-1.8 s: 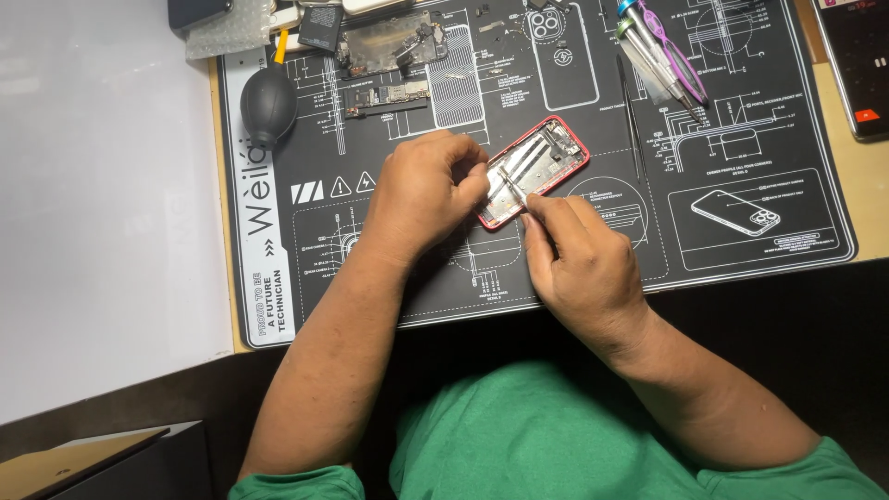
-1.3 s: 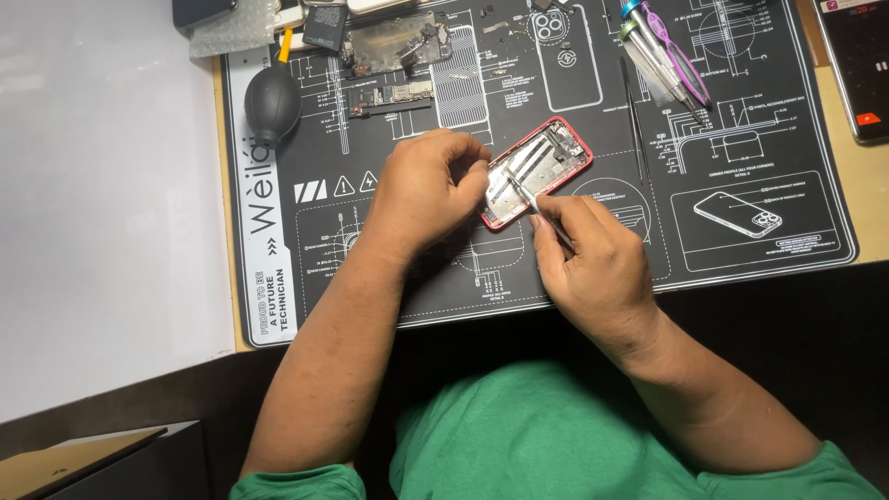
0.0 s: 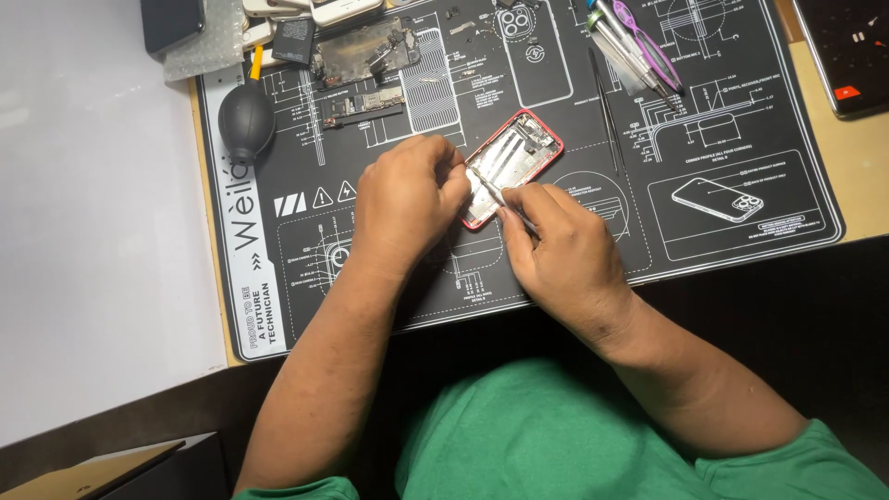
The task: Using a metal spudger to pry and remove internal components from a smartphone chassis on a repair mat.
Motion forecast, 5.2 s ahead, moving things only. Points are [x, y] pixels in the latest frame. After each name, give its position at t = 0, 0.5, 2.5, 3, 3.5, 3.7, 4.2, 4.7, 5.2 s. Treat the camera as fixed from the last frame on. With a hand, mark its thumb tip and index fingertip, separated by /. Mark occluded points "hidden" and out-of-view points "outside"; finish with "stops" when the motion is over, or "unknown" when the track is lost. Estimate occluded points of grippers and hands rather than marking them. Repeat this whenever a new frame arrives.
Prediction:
silver metal spudger: [503, 201] [517, 205] [534, 207] stops
right hand: [507, 209]/[506, 201] [518, 209]/[515, 205] [522, 210]/[526, 194] [529, 210]/[533, 196] [532, 207]/[536, 193] stops

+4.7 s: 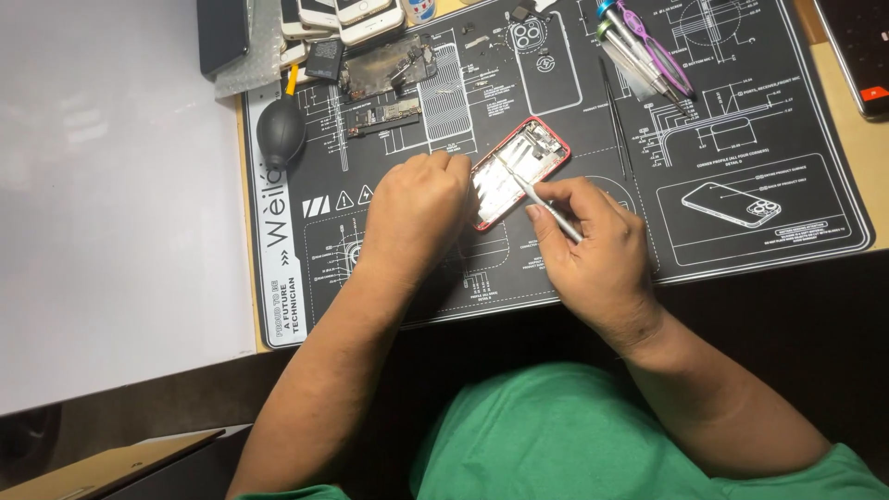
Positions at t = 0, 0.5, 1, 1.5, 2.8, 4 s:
left hand: [459, 173]/[456, 177] [453, 178]/[453, 181] [446, 175]/[442, 174] [431, 180]/[436, 182] [497, 238]/[497, 236] [495, 225]/[481, 166]
right hand: [536, 203]/[538, 195] [537, 204]/[539, 195] [537, 206]/[540, 197] [538, 206]/[541, 197] [527, 230]/[519, 210] [523, 222]/[513, 212]

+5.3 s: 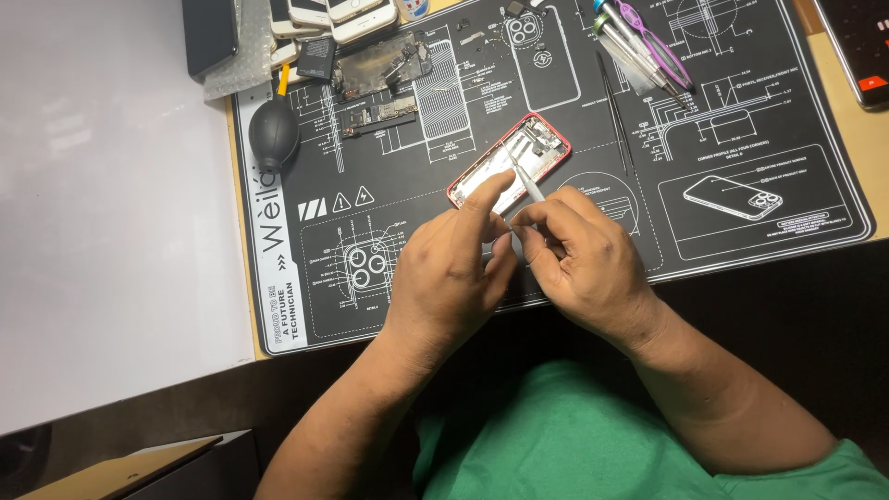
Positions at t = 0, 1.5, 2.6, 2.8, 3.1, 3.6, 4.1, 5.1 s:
silver metal spudger: [538, 194] [523, 191] [514, 205] [514, 205] [521, 204] [529, 207] stops
left hand: [499, 236]/[508, 172] [464, 180]/[464, 161] [462, 179]/[463, 160] [464, 180]/[464, 161] [459, 179]/[461, 161] [462, 174]/[463, 164] [481, 180]/[477, 169] [480, 180]/[475, 177]
right hand: [526, 225]/[519, 222] [546, 217]/[518, 202] [521, 214]/[514, 199] [521, 214]/[514, 199] [528, 213]/[521, 198] [533, 213]/[523, 199] [536, 222]/[526, 210] [537, 215]/[524, 207]

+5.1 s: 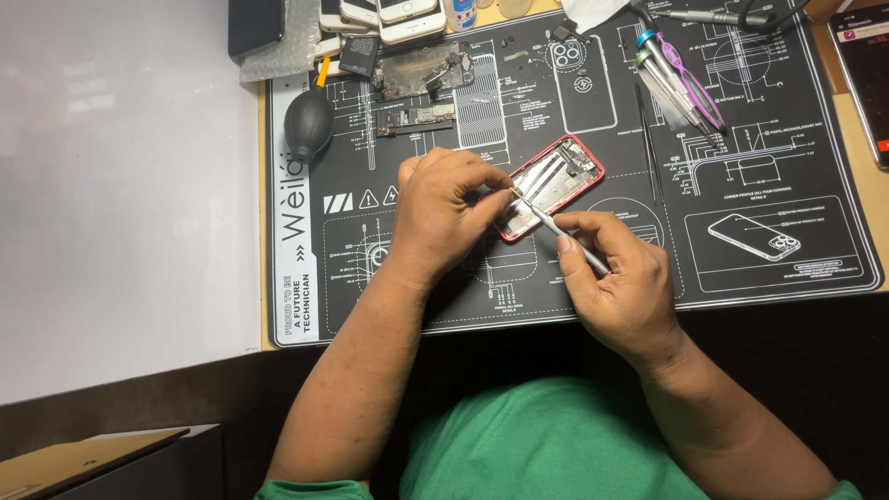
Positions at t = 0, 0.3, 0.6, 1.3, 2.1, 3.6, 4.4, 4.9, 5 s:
silver metal spudger: [558, 231] [560, 231] [560, 231] [562, 232] [560, 230] [541, 220] [528, 210] stops
right hand: [568, 234]/[557, 225] [570, 235]/[558, 226] [572, 235]/[560, 223] [572, 235]/[560, 225] [570, 235]/[558, 226] [548, 225]/[546, 217] [544, 236]/[534, 225] [541, 228]/[534, 221] [538, 228]/[536, 219]

